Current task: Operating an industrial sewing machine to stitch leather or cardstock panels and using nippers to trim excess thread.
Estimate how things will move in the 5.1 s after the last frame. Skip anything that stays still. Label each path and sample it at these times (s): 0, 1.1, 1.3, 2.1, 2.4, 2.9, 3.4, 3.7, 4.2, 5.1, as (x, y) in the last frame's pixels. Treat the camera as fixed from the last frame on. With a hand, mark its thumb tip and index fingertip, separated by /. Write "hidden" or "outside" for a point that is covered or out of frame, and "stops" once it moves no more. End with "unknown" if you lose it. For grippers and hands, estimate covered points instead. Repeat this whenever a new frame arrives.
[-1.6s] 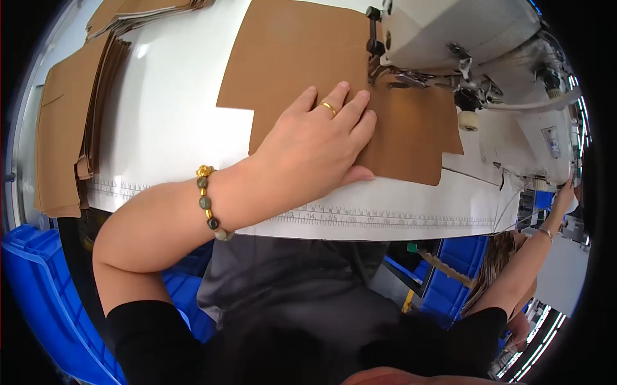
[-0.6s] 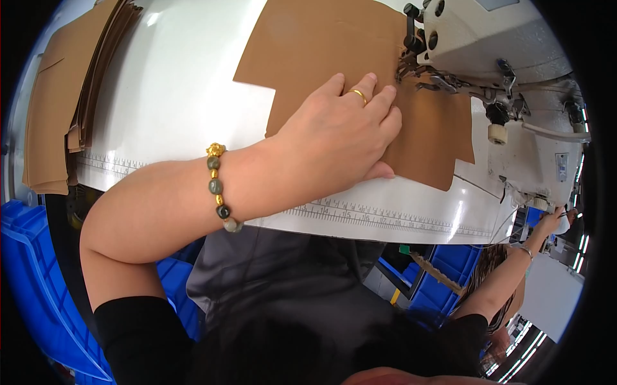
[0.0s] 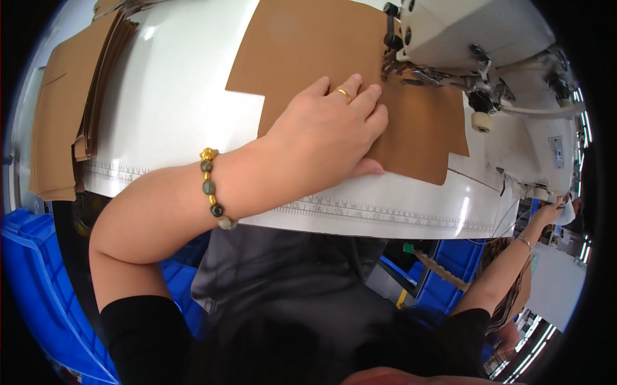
brown leather panel: (347, 82) (361, 92) (361, 92) (363, 91) (360, 88) (364, 85) (366, 83) (364, 81) (362, 83) (280, 147)
red and black thread nippers: hidden (391, 128) (389, 127) (386, 125) (386, 123) (387, 131) (387, 131) (393, 125) (430, 136) (357, 131)
left hand: (368, 161)/(375, 109) (350, 162)/(366, 103) stops
right hand: (559, 195)/(551, 194) (387, 121)/(388, 87) (388, 125)/(389, 99) (385, 119)/(390, 100) (392, 117)/(389, 102) (398, 119)/(400, 117) (398, 119)/(401, 115) (391, 120)/(394, 110) (411, 128)/(402, 114) (354, 148)/(359, 126)

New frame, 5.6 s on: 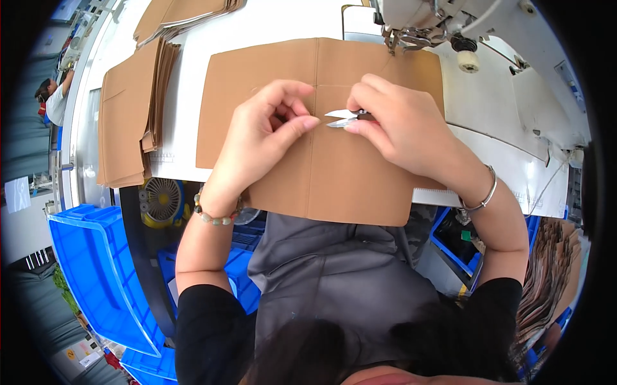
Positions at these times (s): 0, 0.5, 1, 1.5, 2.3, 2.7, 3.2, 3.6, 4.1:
brown leather panel: (316, 130) (318, 129) (317, 127) (319, 129) (308, 126) (308, 126) (312, 122) (123, 77) (131, 109)
red and black thread nippers: (351, 117) (364, 108) (336, 122) (336, 125) (359, 101) (354, 101) (354, 105) (362, 102) (350, 100)
left hand: (306, 114)/(306, 90) (316, 114)/(311, 103) (299, 109)/(311, 106) (303, 110)/(312, 112) (192, 196)/(191, 205) (187, 202)/(189, 208) (233, 154)/(237, 154) (44, 143)/(45, 132) (82, 152)/(81, 152)
right hand: (352, 126)/(362, 114) (367, 115)/(377, 101) (340, 132)/(349, 118) (343, 133)/(348, 122) (360, 107)/(368, 96) (356, 106)/(364, 95) (358, 108)/(363, 99) (359, 109)/(364, 96) (350, 108)/(354, 95)

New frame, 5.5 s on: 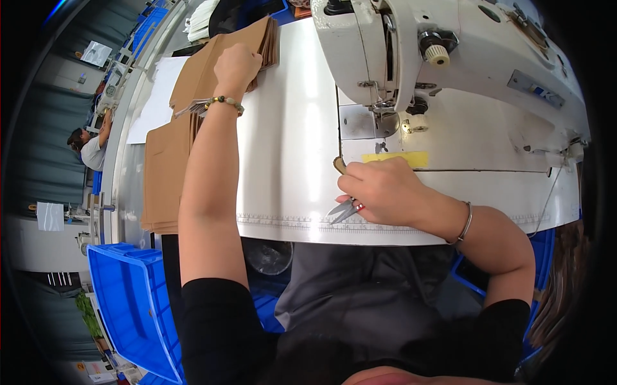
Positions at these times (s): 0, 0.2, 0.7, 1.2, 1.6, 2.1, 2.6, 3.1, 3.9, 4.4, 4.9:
brown leather panel: (212, 65) (213, 63) (254, 72) (292, 137) (290, 131) (347, 140) (377, 135) (369, 128) stops
red and black thread nippers: (347, 209) (345, 211) (341, 235) (376, 190) (374, 166) (433, 180) (477, 166) hidden hidden hidden hidden
left hand: (256, 57)/(249, 61) (254, 58)/(249, 62) (300, 99)/(303, 97) (353, 192)/(359, 168) (332, 179)/(320, 130) (353, 199)/(350, 145) (381, 194)/(376, 145) (394, 188)/(387, 141) (395, 184)/(380, 142) stops
right hand: (346, 201)/(355, 193) (345, 204)/(354, 194) (337, 217)/(352, 210) (385, 171)/(368, 153) (386, 153)/(368, 137) (444, 173)/(432, 154) (490, 164)/(470, 140) unknown

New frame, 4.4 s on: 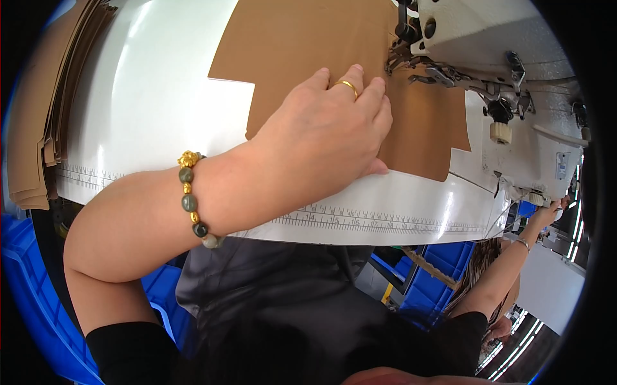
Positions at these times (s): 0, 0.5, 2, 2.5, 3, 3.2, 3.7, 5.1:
brown leather panel: (342, 75) (344, 75) (356, 82) (353, 80) (356, 76) (357, 74) (355, 74) (273, 155)
red and black thread nippers: hidden hidden (392, 128) (387, 125) (385, 120) (386, 118) (392, 122) (360, 130)
left hand: (377, 161)/(372, 101) (374, 158)/(370, 102) (349, 156)/(367, 94) unknown
right hand: (557, 198)/(549, 196) (554, 197)/(544, 196) (387, 122)/(393, 95) (388, 121)/(393, 103) (391, 117)/(397, 103) (393, 115)/(397, 102) (394, 118)/(393, 105) (363, 144)/(372, 122)

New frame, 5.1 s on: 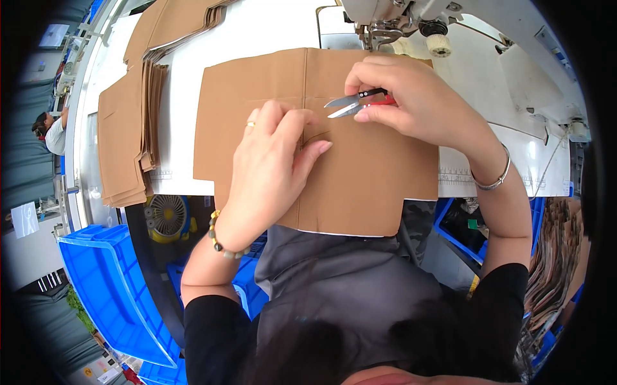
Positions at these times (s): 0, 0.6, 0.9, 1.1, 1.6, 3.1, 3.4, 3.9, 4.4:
brown leather panel: (310, 140) (309, 140) (309, 141) (310, 141) (309, 141) (304, 139) (304, 139) (309, 128) (148, 86)
red and black thread nippers: (360, 101) (345, 122) (356, 105) (359, 103) (335, 128) hidden hidden hidden hidden
left hand: (318, 144)/(310, 125) (275, 131)/(270, 115) (315, 135)/(305, 126) (321, 130)/(312, 127) (281, 136)/(277, 122) (205, 207)/(197, 206) (197, 211)/(194, 218) (224, 170)/(230, 165) (54, 137)/(57, 130)
right hand: (366, 111)/(366, 92) (348, 132)/(348, 117) (356, 115)/(362, 101) (360, 110)/(367, 94) (338, 137)/(343, 125) (351, 107)/(353, 101) (351, 104)/(355, 100) (348, 114)/(352, 103) (347, 108)/(351, 96)

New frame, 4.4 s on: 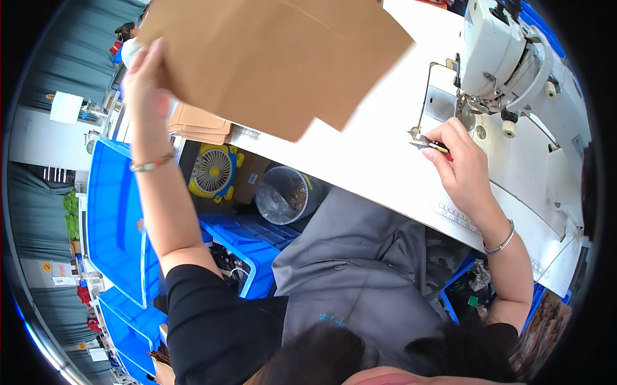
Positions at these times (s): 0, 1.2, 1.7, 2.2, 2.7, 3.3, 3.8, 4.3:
brown leather panel: (275, 53) (222, 78) stops
brown leather panel: hidden outside outside (393, 34) (442, 108) (456, 118) (435, 109) (432, 111)
red and black thread nippers: hidden (411, 174) (402, 172) (402, 169) (478, 186) hidden hidden hidden
left hand: (160, 45)/(163, 41) (358, 9)/(343, 11) outside (384, 100)/(394, 90) (384, 150)/(398, 114) (434, 176)/(447, 136) (440, 176)/(450, 134) (445, 174)/(455, 135)
right hand: (427, 149)/(432, 141) (409, 166)/(421, 162) (403, 163)/(415, 164) (416, 155)/(419, 142) (487, 174)/(484, 169) unknown

